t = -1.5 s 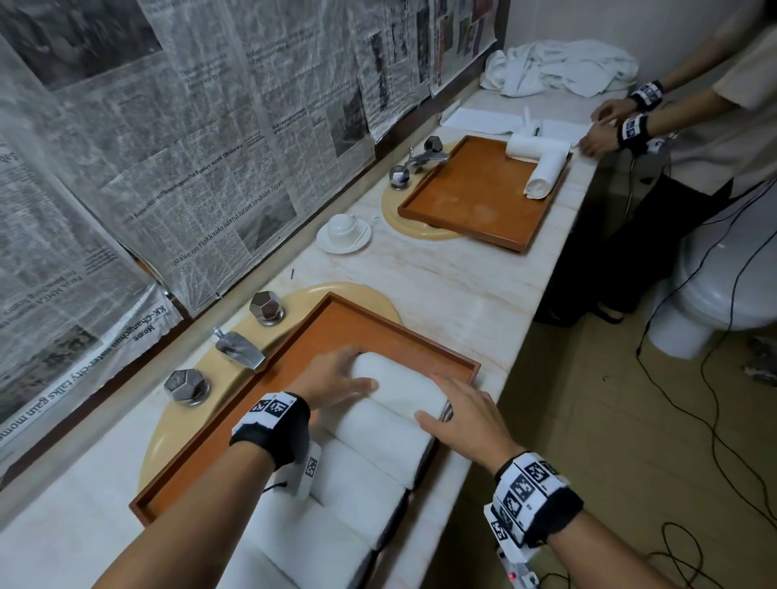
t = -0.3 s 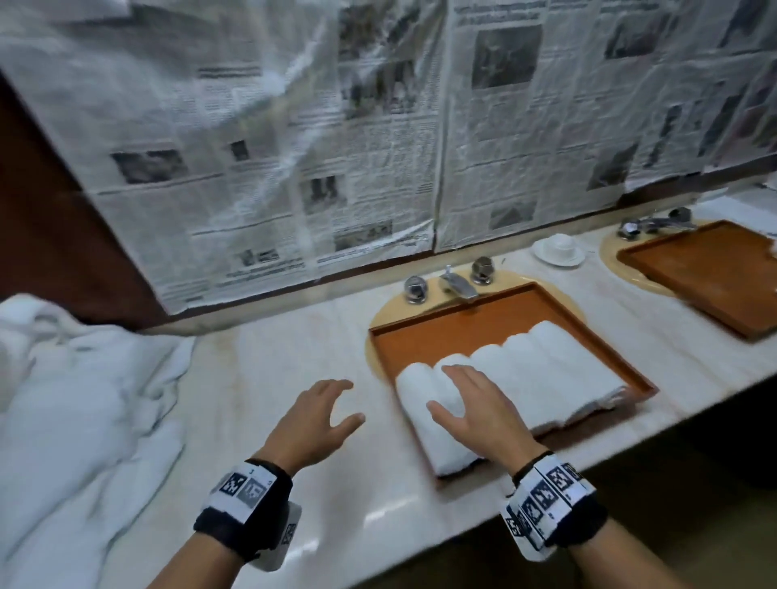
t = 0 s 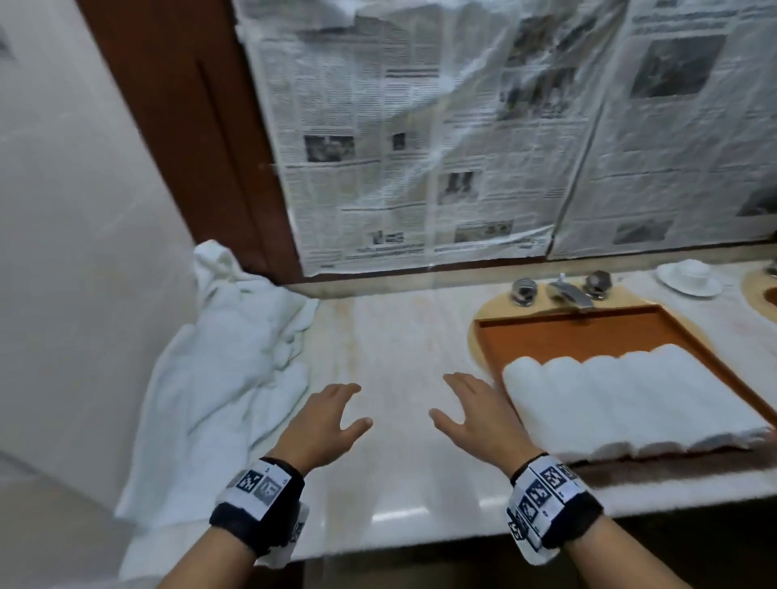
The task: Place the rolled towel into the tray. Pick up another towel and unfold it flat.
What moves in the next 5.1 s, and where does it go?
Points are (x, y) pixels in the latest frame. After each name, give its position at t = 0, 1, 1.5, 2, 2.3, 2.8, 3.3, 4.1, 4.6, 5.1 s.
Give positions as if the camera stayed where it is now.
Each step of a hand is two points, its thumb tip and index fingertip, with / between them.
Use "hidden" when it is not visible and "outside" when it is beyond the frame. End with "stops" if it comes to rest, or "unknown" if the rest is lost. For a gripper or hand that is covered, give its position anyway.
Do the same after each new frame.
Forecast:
white hand towel with label: (200, 425) (200, 425) (226, 391) (222, 409) (251, 428) (333, 471) (370, 455) (366, 458) (330, 470) (287, 471)
left hand: (371, 415)/(359, 382) (222, 368)/(212, 342) (215, 352)/(214, 352) (200, 338)/(204, 340) (220, 378)/(221, 381) (359, 416)/(356, 395) (358, 385)/(355, 402) (375, 389)/(377, 400) (228, 405)/(236, 416) (226, 429)/(229, 438)
right hand: (432, 408)/(445, 372) (270, 361)/(272, 339) (262, 345)/(267, 345) (298, 372)/(314, 378) (343, 344)/(351, 358) (364, 374)/(376, 384) (408, 408)/(414, 418) (413, 441)/(433, 450) (422, 427)/(433, 444) (347, 418)/(361, 435)

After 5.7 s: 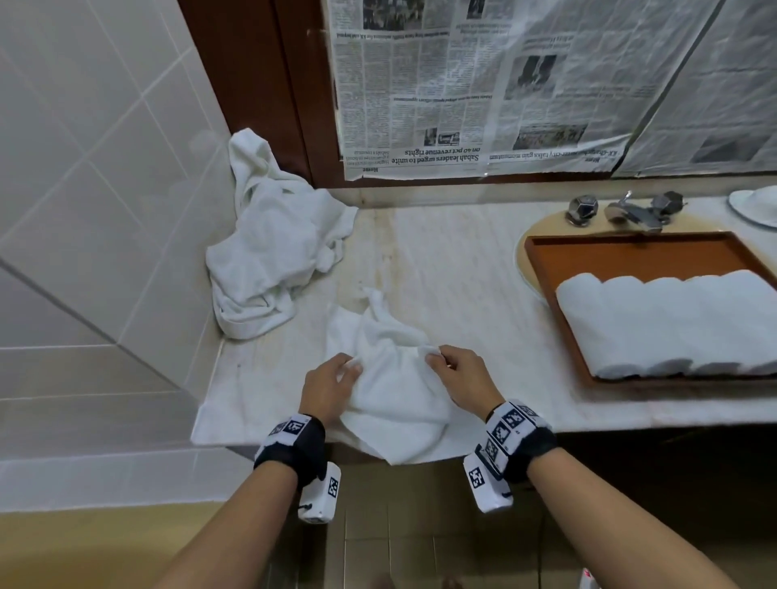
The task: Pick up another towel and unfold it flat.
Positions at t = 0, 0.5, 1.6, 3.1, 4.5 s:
white hand towel with label: (391, 389) (456, 482) (466, 469) (440, 344) (429, 305)
left hand: (358, 366)/(356, 373) (409, 448)/(405, 461) (342, 372)/(346, 377) (324, 195)/(322, 207) (359, 228)/(353, 234)
right hand: (431, 357)/(446, 374) (508, 449)/(525, 469) (596, 381)/(586, 389) (580, 195)/(583, 211) (482, 220)/(486, 231)

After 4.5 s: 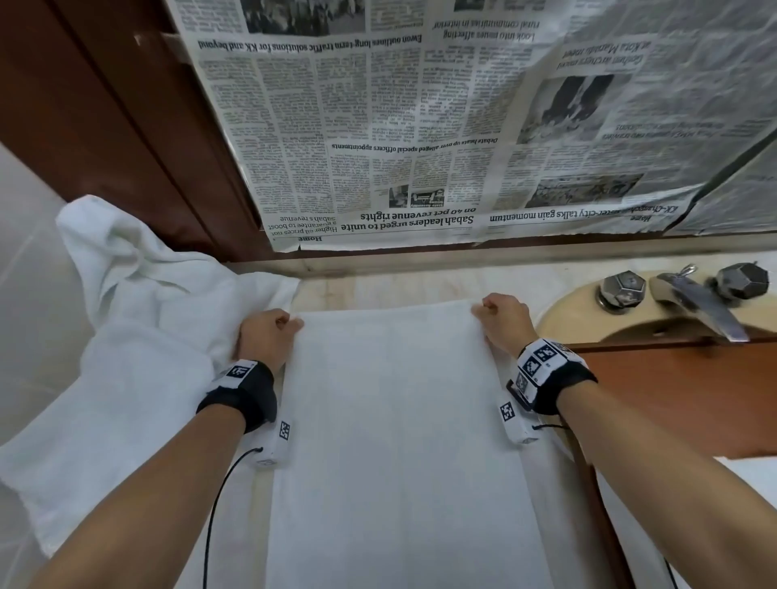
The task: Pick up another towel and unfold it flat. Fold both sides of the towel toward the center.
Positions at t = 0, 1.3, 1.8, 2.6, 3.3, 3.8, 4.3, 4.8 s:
white hand towel with label: (401, 449) (402, 457) (400, 477) (410, 469) (421, 440) (423, 443) (365, 447) (360, 445)
left hand: (299, 320)/(290, 332) (341, 347)/(334, 320) (349, 403)/(337, 369) (366, 391)/(344, 357) (488, 348)/(498, 348) (482, 342)/(492, 339) (374, 330)/(381, 327) (316, 369)/(312, 358)
right hand: (478, 307)/(484, 322) (455, 347)/(466, 319) (433, 407)/(439, 367) (470, 383)/(480, 352) (501, 443)/(512, 433) (515, 440)/(521, 444) (397, 433)/(397, 426) (317, 467)/(320, 462)

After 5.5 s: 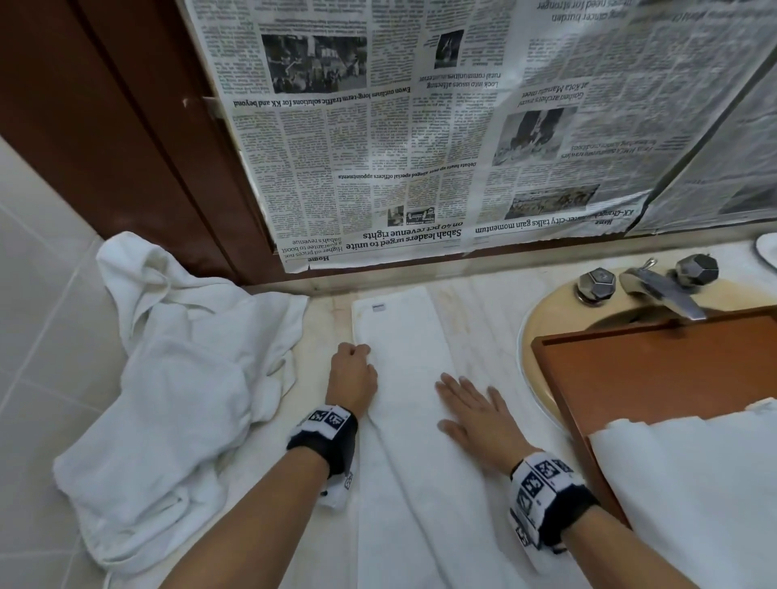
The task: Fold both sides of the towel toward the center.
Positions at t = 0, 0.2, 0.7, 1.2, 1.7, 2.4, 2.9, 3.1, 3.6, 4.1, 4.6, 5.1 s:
white hand towel with label: (415, 443) (426, 434) (431, 462) (419, 502) (417, 514) (429, 547) (424, 564) (421, 587) (425, 563) (427, 499) (437, 507) (420, 480)
left hand: (367, 365)/(365, 348) (382, 362)/(369, 347) (373, 395)/(371, 390) (356, 408)/(354, 401) (366, 447)/(365, 426) outside outside outside outside/(385, 543) (403, 473)/(380, 424) outside/(403, 527) (402, 503)/(380, 453)
right hand: (441, 417)/(441, 379) (451, 400)/(452, 364) (438, 497)/(450, 499) (382, 582)/(373, 555) outside outside outside outside outside/(458, 567) (447, 476)/(443, 432) (497, 588)/(472, 512) (478, 556)/(467, 510)

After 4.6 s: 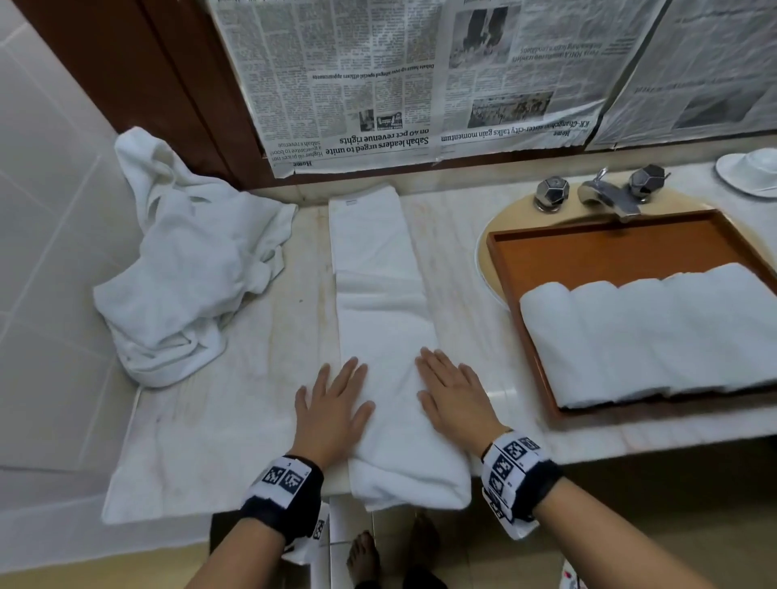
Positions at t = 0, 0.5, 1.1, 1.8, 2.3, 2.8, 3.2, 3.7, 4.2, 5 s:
white hand towel with label: (388, 346) (379, 332) (379, 340) (381, 360) (382, 361) (385, 361) (386, 363) (387, 353) (386, 321) (383, 321)
left hand: (372, 400)/(363, 365) (364, 349)/(349, 318) (356, 405)/(358, 396) (346, 430)/(351, 429) (348, 458)/(367, 447) (388, 427)/(386, 394) (392, 441)/(385, 394) (388, 448)/(375, 388) (388, 370)/(368, 319) (343, 389)/(341, 356)
right hand: (427, 392)/(419, 357) (419, 382)/(415, 355) (415, 438)/(422, 420) (436, 457)/(453, 462) (448, 495)/(445, 484) (427, 521)/(446, 474) (430, 490)/(454, 470) (414, 426)/(421, 390) (422, 339)/(421, 310) (422, 374)/(429, 339)

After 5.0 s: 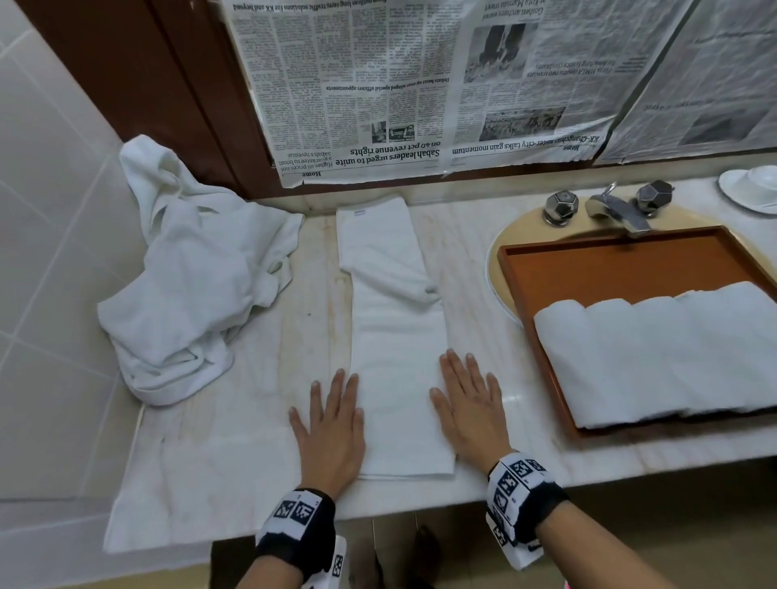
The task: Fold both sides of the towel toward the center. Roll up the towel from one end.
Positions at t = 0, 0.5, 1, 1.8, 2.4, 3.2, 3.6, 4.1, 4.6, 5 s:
white hand towel with label: (397, 338) (396, 343) (396, 343) (404, 338) (404, 338) (402, 345) (400, 346) (402, 362) stops
left hand: (358, 409)/(354, 373) (364, 424)/(349, 389) (380, 491)/(384, 470) (385, 442)/(377, 445) (411, 472)/(397, 452) (402, 461)/(396, 444) (394, 463)/(386, 447) (384, 454)/(383, 449) (393, 463)/(384, 436) (386, 439)/(373, 422)
right hand: (438, 392)/(443, 355) (443, 406)/(445, 369) (439, 470)/(436, 463) (452, 438)/(449, 438) (452, 460)/(452, 453) (459, 487)/(452, 454) (450, 453)/(444, 441) (444, 478)/(442, 439) (454, 453)/(446, 427) (445, 469)/(441, 437)

